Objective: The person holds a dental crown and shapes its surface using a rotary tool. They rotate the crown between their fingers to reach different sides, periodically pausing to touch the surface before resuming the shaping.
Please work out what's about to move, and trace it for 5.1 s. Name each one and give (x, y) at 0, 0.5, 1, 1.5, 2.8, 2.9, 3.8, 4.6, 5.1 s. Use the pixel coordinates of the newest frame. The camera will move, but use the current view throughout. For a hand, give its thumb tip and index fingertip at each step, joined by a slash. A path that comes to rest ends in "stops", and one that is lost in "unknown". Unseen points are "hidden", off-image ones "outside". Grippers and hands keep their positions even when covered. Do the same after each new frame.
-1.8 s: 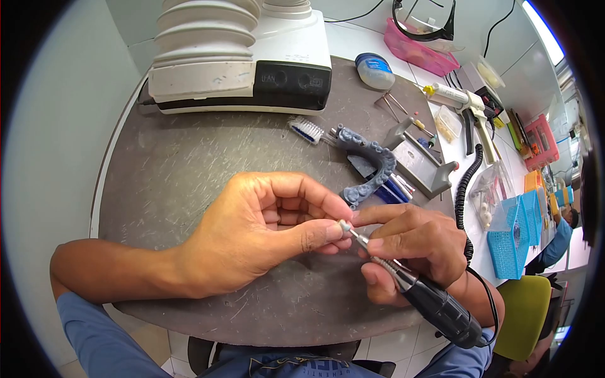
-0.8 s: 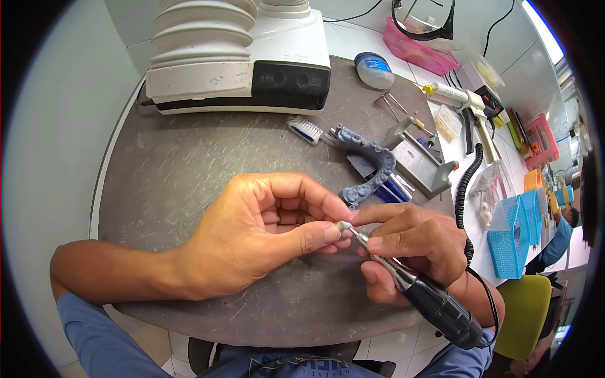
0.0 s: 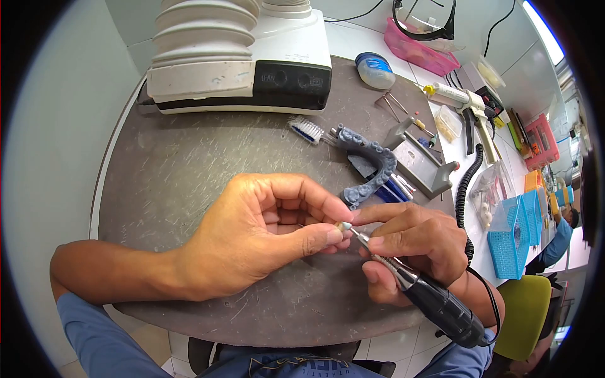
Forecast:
black and silver corded rotary tool: (424, 292) (424, 295) (422, 295) hidden (423, 294) (421, 294) (421, 294) (418, 305) (417, 314)

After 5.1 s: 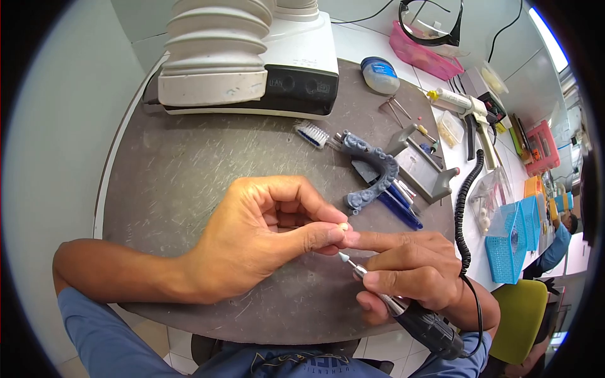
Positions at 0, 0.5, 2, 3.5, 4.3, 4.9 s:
black and silver corded rotary tool: (413, 316) (415, 312) (423, 297) stops
right hand: (353, 285)/(368, 280) (354, 284)/(373, 277) (364, 269)/(384, 248) stops

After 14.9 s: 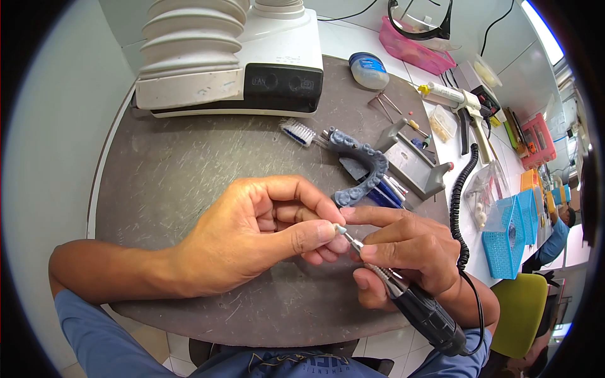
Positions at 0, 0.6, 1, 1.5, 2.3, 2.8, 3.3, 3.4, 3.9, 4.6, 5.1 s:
small ivory dental crown: (337, 227) (336, 226) (336, 227) (335, 226) (334, 223) (333, 220) (333, 226) (334, 227) (334, 230) (336, 231) (329, 216)
black and silver corded rotary tool: (413, 301) (412, 299) (411, 302) (411, 302) (404, 318) (404, 315) (411, 301) (410, 300) (409, 301) (409, 303) (415, 306)
left hand: (328, 225)/(335, 218) (328, 228)/(334, 219) (329, 229)/(336, 218) (330, 227)/(335, 219) (325, 225)/(330, 212) (325, 221)/(336, 205) (327, 233)/(334, 215) (328, 233)/(336, 216) (330, 237)/(335, 222) (328, 237)/(333, 222) (323, 218)/(333, 207)
right hand: (347, 263)/(365, 249) (348, 261)/(366, 247) (347, 265)/(364, 250) (349, 266)/(368, 251) (346, 280)/(355, 274) (347, 277)/(357, 269) (350, 263)/(368, 250) (349, 262)/(366, 249) (348, 264)/(363, 250) (349, 266)/(363, 252) (354, 271)/(371, 257)

